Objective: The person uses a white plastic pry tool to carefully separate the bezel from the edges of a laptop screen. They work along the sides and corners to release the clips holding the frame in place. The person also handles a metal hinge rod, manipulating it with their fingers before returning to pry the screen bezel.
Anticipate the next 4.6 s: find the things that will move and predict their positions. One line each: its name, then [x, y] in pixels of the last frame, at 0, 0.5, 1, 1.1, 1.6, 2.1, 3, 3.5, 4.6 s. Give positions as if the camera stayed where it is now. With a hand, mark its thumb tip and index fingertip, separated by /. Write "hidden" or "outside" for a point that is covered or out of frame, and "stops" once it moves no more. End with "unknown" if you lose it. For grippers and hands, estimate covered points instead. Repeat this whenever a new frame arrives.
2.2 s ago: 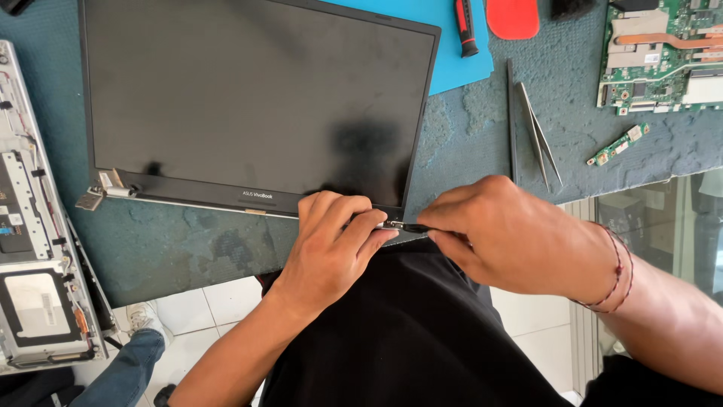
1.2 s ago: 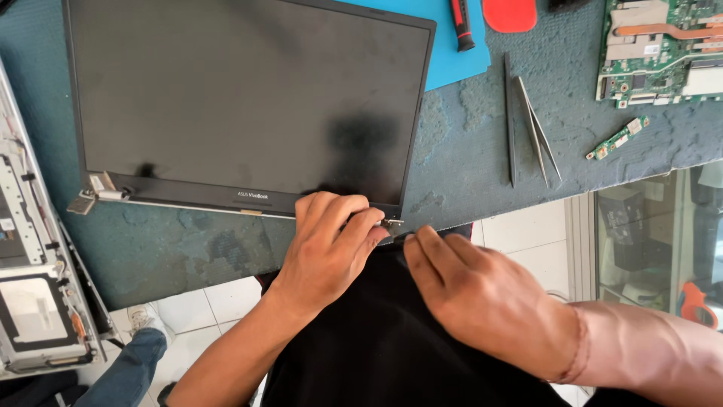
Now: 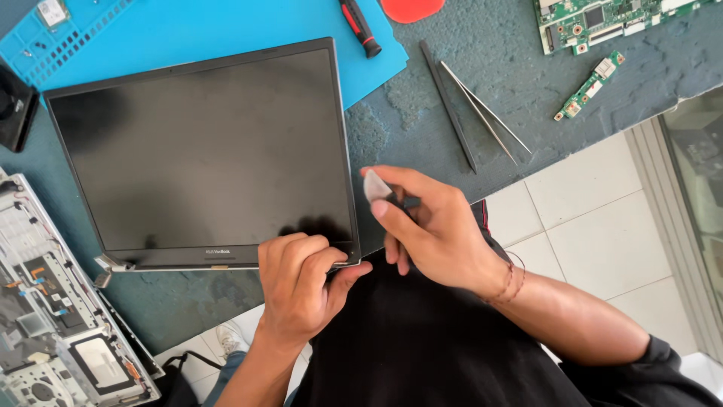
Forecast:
laptop screen with black bezel: [210, 164] [215, 162] [213, 164] [212, 163] [210, 167] [211, 169] [207, 186] [222, 184] [215, 195]
pry tool with black handle and pale blade: [391, 202] [380, 191] [380, 191] [380, 187] [372, 177] [366, 177] [365, 195] [382, 192] [387, 226]
left hand: [367, 266]/[340, 256] [367, 264]/[343, 255] [370, 260]/[344, 255] [370, 258]/[347, 253] [373, 249]/[342, 257] [375, 251]/[342, 259] [337, 64]/[309, 81] [358, 76]/[330, 100] [356, 76]/[332, 121]
right hand: [377, 205]/[362, 175] [363, 192]/[349, 174] [365, 187]/[344, 168] [364, 183]/[342, 167] [353, 151]/[369, 185] [358, 164]/[372, 200] [353, 181]/[373, 213] [363, 180]/[374, 203] [349, 196]/[362, 230]

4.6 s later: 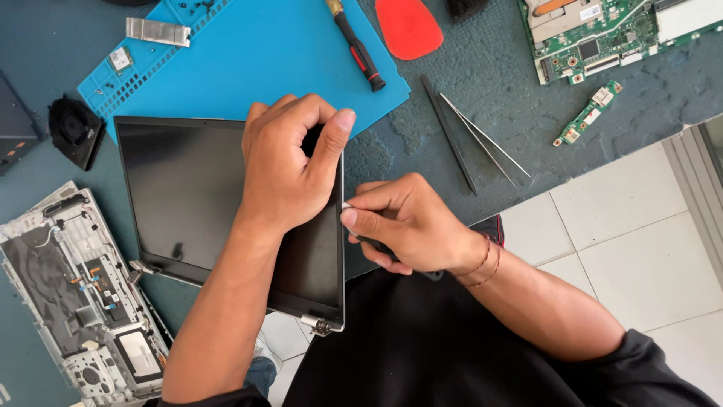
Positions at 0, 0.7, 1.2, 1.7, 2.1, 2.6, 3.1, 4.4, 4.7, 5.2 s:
laptop screen with black bezel: [229, 211] [224, 212] [226, 207] [228, 205] [226, 203] [230, 201] [222, 198] stops
pry tool with black handle and pale blade: [377, 242] [378, 225] [375, 212] [380, 197] [377, 204] [377, 188] [380, 179] [377, 153] [386, 158] [387, 190]
left hand: [348, 112]/[331, 149] [353, 116]/[337, 143] [359, 114]/[345, 142] [364, 116]/[347, 141] [357, 112]/[344, 142] [358, 111]/[345, 144] [349, 108]/[342, 140] [343, 132]/[355, 145] [343, 136]/[358, 147] [375, 149]/[369, 150]
right hand: [343, 214]/[356, 245] [365, 214]/[371, 221] [360, 186]/[374, 199] [369, 185]/[379, 193] [355, 179]/[370, 190] [365, 175]/[374, 187] [355, 144]/[357, 162] [362, 123]/[361, 143] [381, 148]/[362, 152] [383, 150]/[357, 148]

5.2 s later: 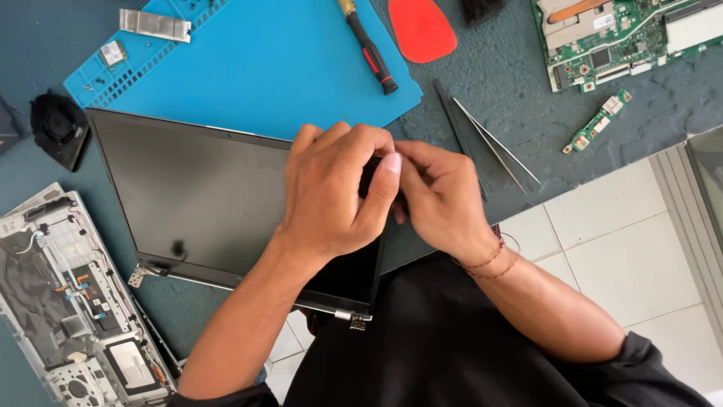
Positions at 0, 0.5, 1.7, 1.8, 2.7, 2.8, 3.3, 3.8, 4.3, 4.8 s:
laptop screen with black bezel: [235, 213] [246, 210] [256, 201] [255, 202] [250, 208] [250, 208] [248, 207] [242, 208] [243, 211] [236, 213]
pry tool with black handle and pale blade: [402, 198] [422, 196] [424, 185] [424, 187] [421, 188] [421, 181] [418, 174] [417, 191] [415, 201] [416, 202]
left hand: [400, 159]/[392, 159] [398, 152]/[394, 156] [400, 138]/[397, 145] [399, 141]/[397, 150] [400, 147]/[394, 166] [405, 151]/[399, 163] [409, 153]/[392, 166] [398, 160]/[380, 173] [391, 165]/[376, 183] [385, 173]/[373, 179]
right hand: [399, 157]/[372, 154] [417, 183]/[389, 163] [400, 163]/[400, 194] [399, 167]/[400, 195] [400, 166]/[394, 198] [398, 168]/[405, 206] [405, 170]/[410, 203] [382, 185]/[397, 222] [381, 195]/[388, 228] [389, 195]/[381, 224]

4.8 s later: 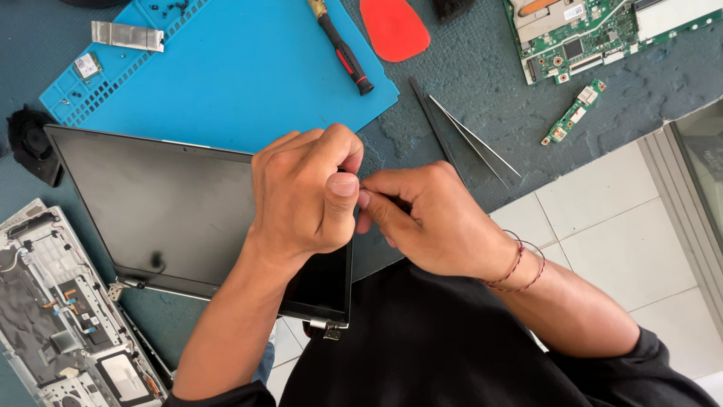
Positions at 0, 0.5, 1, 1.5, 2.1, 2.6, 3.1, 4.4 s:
laptop screen with black bezel: [204, 223] [204, 218] [199, 223] [199, 219] [186, 226] [196, 220] [196, 221] [198, 234]
pry tool with black handle and pale blade: [392, 202] [392, 193] [390, 190] [395, 203] [378, 216] [409, 176] [367, 160] hidden
left hand: [351, 176]/[346, 181] [363, 167]/[352, 173] [354, 172]/[348, 181] [366, 164]/[351, 175] [345, 172]/[340, 183] [351, 127]/[342, 154] [348, 150]/[342, 166] [331, 253]/[337, 259]
right hand: [365, 196]/[358, 225] [361, 194]/[365, 229] [362, 194]/[364, 209] [377, 193]/[382, 197] [351, 200]/[359, 203] [392, 159]/[398, 163] [359, 151]/[367, 168] [345, 196]/[355, 200]

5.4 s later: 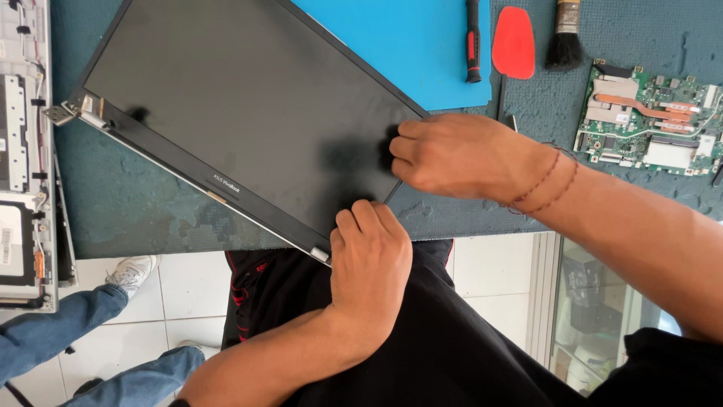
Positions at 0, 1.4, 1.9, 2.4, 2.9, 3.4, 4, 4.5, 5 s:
laptop screen with black bezel: [249, 115] [250, 115] [247, 114] [237, 110] [241, 108] [244, 108] [249, 89] [260, 83] [263, 93]
left hand: [371, 218]/[371, 221] [358, 226]/[360, 229] [345, 228]/[362, 241] [349, 274]/[319, 239] [347, 250]/[327, 242] [351, 261]/[334, 234] [338, 225]/[331, 247] [342, 221]/[349, 256] [379, 59]/[373, 69]
right hand: [418, 155]/[419, 161] [407, 182]/[406, 184] [403, 183]/[401, 192] [370, 195]/[377, 203] [346, 210]/[358, 215] [361, 206]/[375, 224] [386, 174]/[378, 182] [453, 102]/[469, 105] [446, 97]/[462, 104]

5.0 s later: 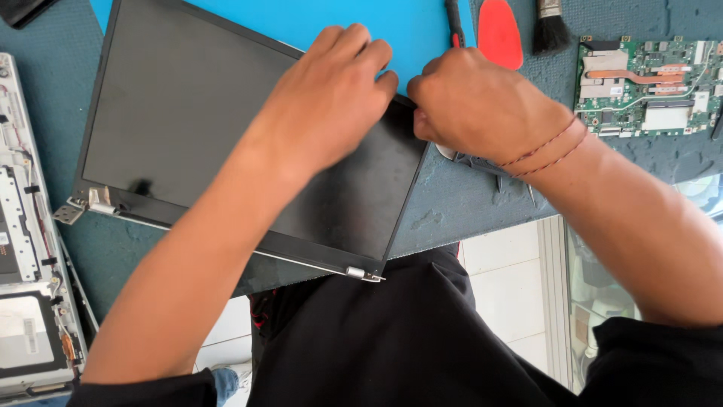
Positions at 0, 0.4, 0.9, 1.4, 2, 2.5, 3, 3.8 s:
left hand: [360, 86]/[356, 98] [362, 88]/[364, 110] [355, 82]/[361, 111] [347, 93]/[346, 105] [323, 78]/[337, 105] [331, 77]/[341, 105] [353, 82]/[357, 99] [378, 91]/[382, 114]
right hand: [431, 106]/[448, 110] [425, 116]/[438, 119] [420, 124]/[438, 119] [428, 108]/[448, 113] [416, 103]/[425, 109] [407, 105]/[424, 104] [418, 106]/[438, 109] [439, 109]/[461, 120]

